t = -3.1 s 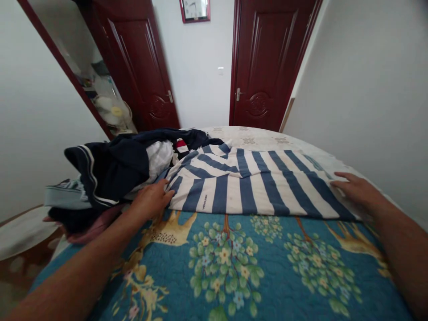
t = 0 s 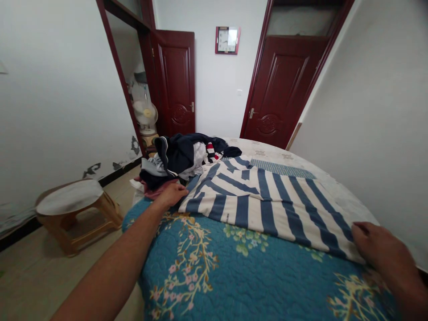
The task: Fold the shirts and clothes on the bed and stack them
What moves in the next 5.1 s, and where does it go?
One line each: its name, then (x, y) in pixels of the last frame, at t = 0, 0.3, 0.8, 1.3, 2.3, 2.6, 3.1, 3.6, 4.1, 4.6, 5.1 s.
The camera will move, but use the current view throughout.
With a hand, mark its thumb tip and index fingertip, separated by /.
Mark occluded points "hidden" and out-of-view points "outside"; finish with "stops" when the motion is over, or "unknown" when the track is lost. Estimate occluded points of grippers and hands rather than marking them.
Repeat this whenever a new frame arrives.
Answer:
blue and white striped shirt: (266, 201) (268, 200) (265, 197) (265, 194) (263, 193) (263, 192) (261, 193) (262, 193) (262, 192) (256, 189) (251, 189)
left hand: (187, 191)/(185, 195) (181, 190)/(183, 189) (194, 181)/(195, 178) (206, 186)/(202, 187) (208, 178)/(203, 182) (206, 178)/(202, 183) (206, 181)/(204, 182) (206, 179)/(206, 179) (232, 213)/(237, 203) stops

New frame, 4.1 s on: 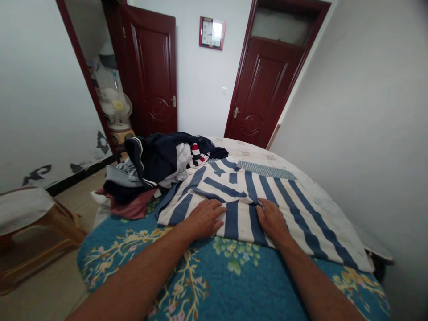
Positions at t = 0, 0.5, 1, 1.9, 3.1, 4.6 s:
blue and white striped shirt: (253, 198) (246, 194) (241, 195) (244, 195) (252, 197) (254, 197)
left hand: (222, 223)/(228, 211) (221, 223)/(226, 211) (222, 224)/(226, 211) (200, 198)/(202, 185) (202, 204)/(209, 206) (198, 210)/(205, 211)
right hand: (259, 206)/(257, 199) (232, 182)/(234, 176) (222, 181)/(225, 182) (243, 211)/(233, 208) (241, 219)/(232, 215) (258, 203)/(250, 199)

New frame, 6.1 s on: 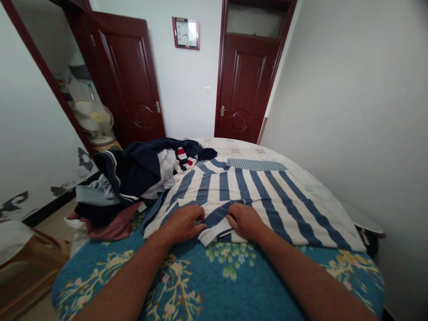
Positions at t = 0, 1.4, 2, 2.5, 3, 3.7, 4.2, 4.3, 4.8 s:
blue and white striped shirt: (241, 198) (246, 194) stops
left hand: (204, 227)/(202, 222) (208, 209)/(202, 217) (207, 213)/(202, 220) (207, 212)/(203, 217) (205, 215)/(202, 219) (206, 211)/(202, 217) (224, 221)/(221, 220) stops
right hand: (228, 216)/(231, 218) (239, 206)/(240, 208) (240, 208)/(242, 212) stops

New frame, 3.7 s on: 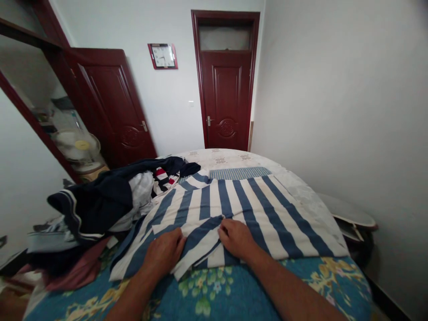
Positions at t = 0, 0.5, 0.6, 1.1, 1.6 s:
left hand: (183, 236)/(180, 243) (200, 245)/(199, 243) stops

